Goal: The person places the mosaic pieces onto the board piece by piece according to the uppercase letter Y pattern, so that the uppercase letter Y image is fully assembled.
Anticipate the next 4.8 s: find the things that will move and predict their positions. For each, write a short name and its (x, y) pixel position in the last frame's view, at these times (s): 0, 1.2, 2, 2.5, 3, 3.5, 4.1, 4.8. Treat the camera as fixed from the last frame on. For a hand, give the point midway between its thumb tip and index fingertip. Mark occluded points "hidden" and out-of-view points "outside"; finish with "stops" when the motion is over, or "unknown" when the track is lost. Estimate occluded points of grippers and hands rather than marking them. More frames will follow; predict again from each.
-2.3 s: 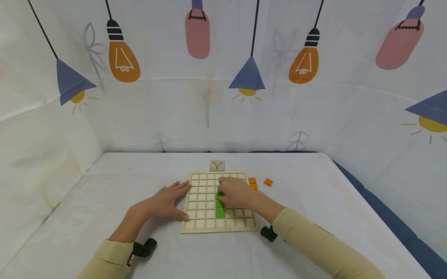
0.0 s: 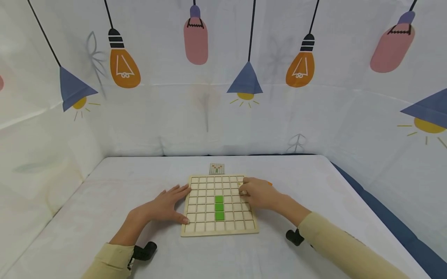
orange square mosaic tile: hidden (256, 196) (257, 197) (257, 196) (256, 194) (249, 192) (240, 191) (232, 188)
right hand: (243, 199) (259, 202) (263, 202) (263, 202) (262, 199) (255, 196) (246, 196) (238, 193)

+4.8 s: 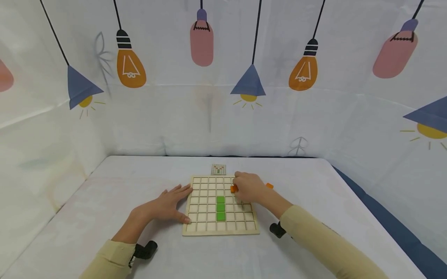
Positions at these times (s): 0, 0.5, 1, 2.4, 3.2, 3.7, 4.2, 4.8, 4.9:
orange square mosaic tile: (233, 189) (228, 188) (223, 188) (206, 184) stops
right hand: (239, 194) (234, 193) (228, 193) (209, 188) (206, 189) (206, 188) (216, 183) (227, 182) (229, 183)

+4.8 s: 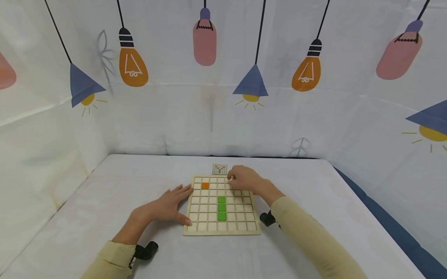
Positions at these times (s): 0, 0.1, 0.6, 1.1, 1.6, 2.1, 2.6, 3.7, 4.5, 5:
orange square mosaic tile: (254, 185) (254, 185) (254, 185) (254, 185) (254, 185) (254, 185) (254, 185) (251, 183) (239, 186) (233, 187)
right hand: (229, 182) (230, 183) (239, 186) (248, 186) (256, 186) (256, 188) (257, 188) (254, 187) (244, 191) (237, 193)

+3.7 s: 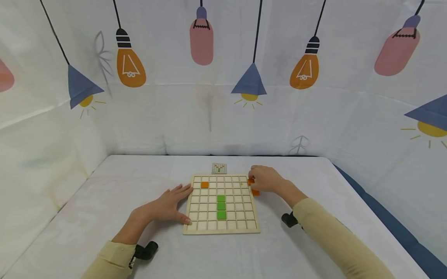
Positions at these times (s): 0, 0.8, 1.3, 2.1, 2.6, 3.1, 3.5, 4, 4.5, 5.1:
orange square mosaic tile: (250, 181) (239, 184) (232, 186) (222, 189) (217, 190) (214, 191) stops
right hand: (254, 185) (243, 190) (237, 191) (225, 194) (220, 195) (216, 195) (216, 195) (213, 196) (211, 196) (216, 192)

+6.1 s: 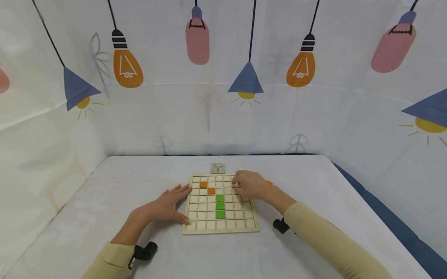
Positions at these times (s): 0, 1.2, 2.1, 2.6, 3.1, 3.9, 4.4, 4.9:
orange square mosaic tile: hidden (253, 191) (254, 191) (255, 190) (254, 189) (246, 189) (241, 189) (236, 189)
right hand: (234, 189) (252, 192) (255, 194) (256, 195) (255, 195) (247, 194) (242, 194) (238, 193)

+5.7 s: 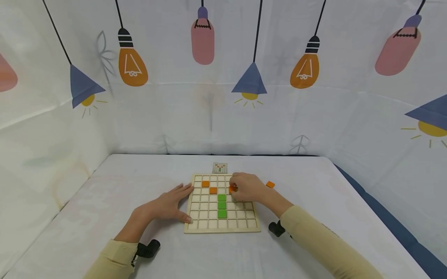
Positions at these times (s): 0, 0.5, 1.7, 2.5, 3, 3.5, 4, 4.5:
right hand: (234, 194) (232, 193) (231, 193) (245, 188) (253, 187) (259, 184) (266, 185) (273, 188)

